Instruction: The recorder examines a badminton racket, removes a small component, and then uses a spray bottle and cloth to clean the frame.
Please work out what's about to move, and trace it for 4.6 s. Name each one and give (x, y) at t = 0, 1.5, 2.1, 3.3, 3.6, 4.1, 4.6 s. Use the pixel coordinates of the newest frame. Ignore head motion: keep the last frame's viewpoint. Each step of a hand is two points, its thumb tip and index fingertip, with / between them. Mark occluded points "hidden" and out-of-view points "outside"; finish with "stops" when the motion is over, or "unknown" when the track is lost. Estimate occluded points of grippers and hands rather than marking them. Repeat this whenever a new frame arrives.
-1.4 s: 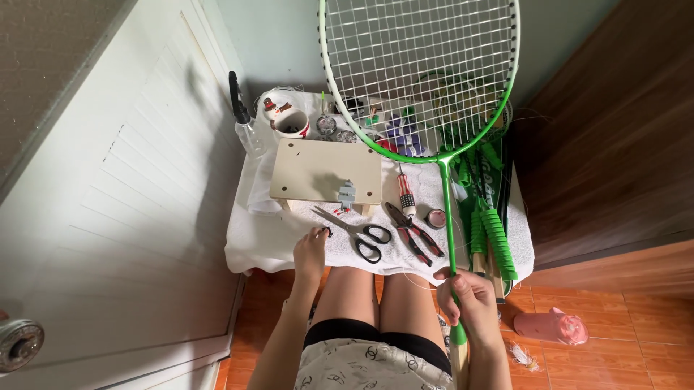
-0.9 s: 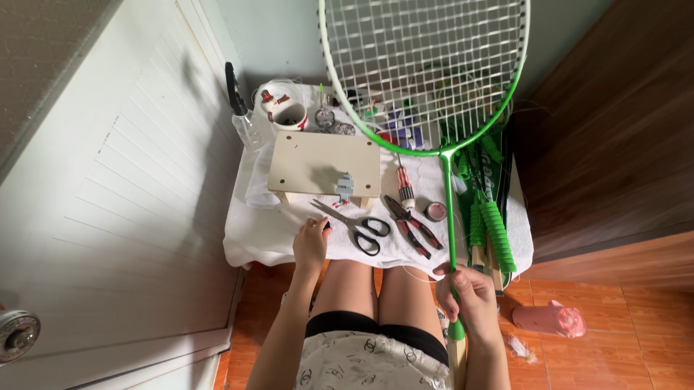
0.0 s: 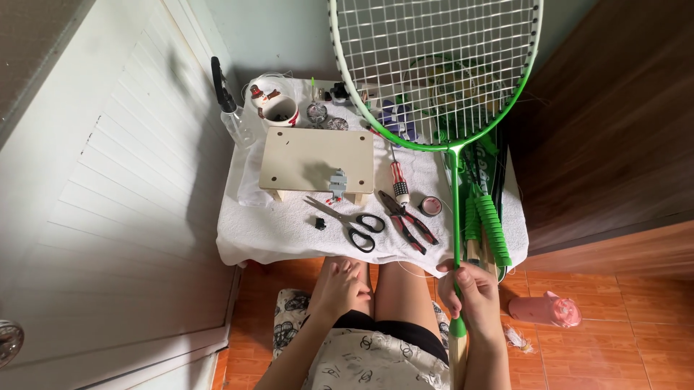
green and white badminton racket: (453, 148) (428, 146) (442, 145) (440, 141) (444, 132) (459, 140) (458, 139)
left hand: (368, 299)/(366, 292) (316, 230)/(313, 223) (316, 226)/(311, 225) (306, 218)/(317, 220) (306, 218)/(310, 215) (328, 230)/(313, 225) (315, 223)/(300, 215)
right hand: (464, 268)/(439, 270) (448, 263)/(425, 267) (458, 262)/(435, 271) (453, 259)/(430, 262) (454, 252)/(432, 256) (462, 257)/(440, 260) (462, 254)/(440, 258)

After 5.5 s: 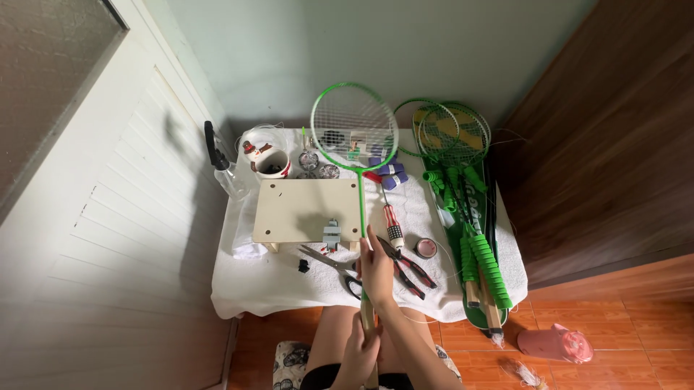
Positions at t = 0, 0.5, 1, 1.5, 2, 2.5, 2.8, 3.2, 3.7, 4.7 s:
small white cloth: (245, 231) (245, 231) (245, 231) (249, 250) (302, 233) (359, 241) (368, 238) (397, 268) (468, 279) (396, 211)
clear spray bottle with black nozzle: (223, 170) (223, 170) (223, 170) (223, 170) (223, 170) (223, 170) (223, 170) (223, 170) (223, 170) (328, 283)
left hand: (380, 332)/(373, 317) (376, 325)/(374, 316) (250, 241)/(244, 245) (249, 244)/(236, 245) (268, 221)/(279, 205) (304, 214)/(336, 216) (349, 230)/(353, 233) (253, 179)/(247, 173) (239, 177)/(198, 159) (350, 291)/(355, 265)
right hand: (361, 242)/(368, 225) (356, 245)/(365, 225) (397, 262)/(407, 242) (426, 255)/(423, 241) (344, 262)/(350, 221) (390, 215)/(378, 212) (427, 211)/(381, 212) (421, 269)/(403, 260) (496, 294)/(483, 283) (426, 213)/(399, 206)

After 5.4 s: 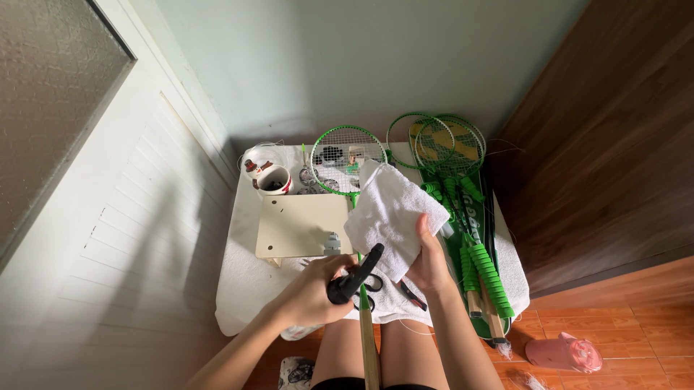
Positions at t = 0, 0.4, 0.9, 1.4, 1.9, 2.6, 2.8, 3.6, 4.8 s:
green and white badminton racket: (352, 195) (352, 195) (352, 195) (352, 195) (352, 195) (352, 195) (351, 196) (419, 155) (440, 133)
small white cloth: (394, 220) (398, 218) (394, 220) (400, 226) (459, 258) (451, 277) (419, 275) (389, 213) (382, 238)
clear spray bottle with black nozzle: (334, 296) (337, 300) (347, 300) (302, 275) (219, 245) (227, 257) stops
left hand: (350, 298)/(354, 271) (351, 308)/(357, 275) (356, 307)/(364, 271) (318, 270)/(316, 239) (232, 226)/(195, 219) (339, 372)/(322, 348) (376, 334)/(372, 328) (365, 331)/(359, 321) (370, 314)/(363, 310)
right hand: (427, 217)/(396, 213) (434, 216)/(402, 212) (429, 217)/(397, 213) (438, 223)/(408, 218) (491, 262)/(475, 254) (477, 278)/(459, 268) (445, 276)/(427, 269) (390, 242)/(383, 234) (371, 297)/(357, 266)

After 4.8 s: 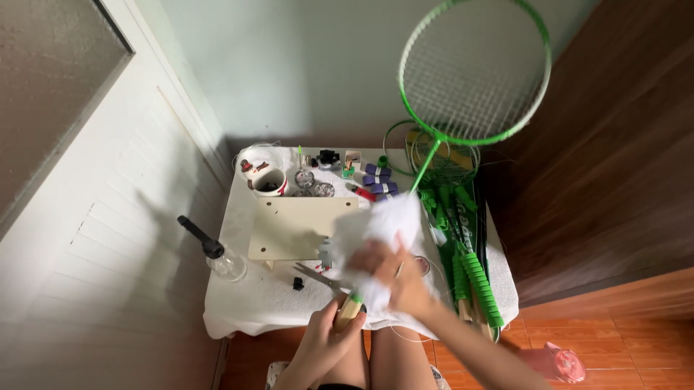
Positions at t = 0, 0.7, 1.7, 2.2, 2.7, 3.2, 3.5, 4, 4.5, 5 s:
green and white badminton racket: (439, 139) (427, 144) (422, 92) (432, 99) (516, 163) (426, 166) (403, 152) (382, 183) (360, 187) (367, 211)
small white cloth: (377, 241) (397, 197) (355, 249) (354, 279) (424, 177) (407, 205) (360, 262) (350, 309) (426, 265) (421, 200)
left hand: (362, 317)/(355, 312) (379, 327)/(361, 311) (371, 302)/(366, 290) (361, 300)/(355, 285) (359, 338)/(357, 324) (373, 335)/(371, 318) (370, 319)/(360, 303) (322, 253)/(321, 230) (358, 195)/(364, 201) (365, 222)/(373, 223)
right hand: (364, 300)/(351, 268) (429, 176)/(417, 167) (381, 254)/(373, 245) (349, 295)/(345, 267) (438, 169)/(433, 167) (438, 175)/(414, 174) (380, 242)/(375, 235) (366, 295)/(367, 283) (456, 273)/(436, 255) (394, 221)/(389, 192)

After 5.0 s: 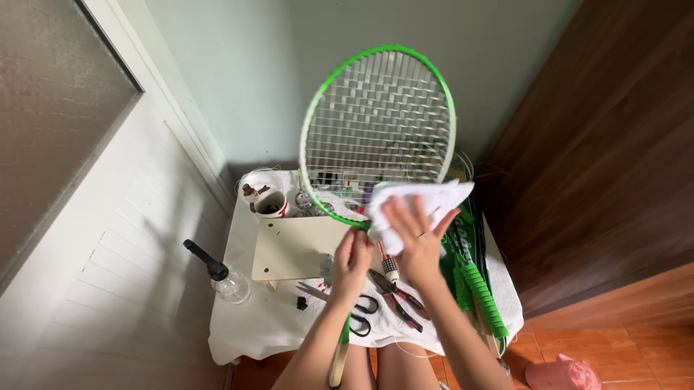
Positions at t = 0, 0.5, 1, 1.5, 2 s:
green and white badminton racket: (364, 225) (356, 224) (378, 235) (355, 222) (367, 230)
small white cloth: (414, 211) (410, 218) (443, 100) (495, 153) (436, 133)
left hand: (363, 235)/(371, 236) (353, 233)/(360, 243) (375, 244)/(380, 249) (354, 232)/(361, 237) (365, 240)/(371, 247)
right hand: (390, 233)/(383, 205) (443, 201)/(439, 178) (462, 57)/(449, 41) (537, 141)/(518, 122) (459, 92)/(447, 77)

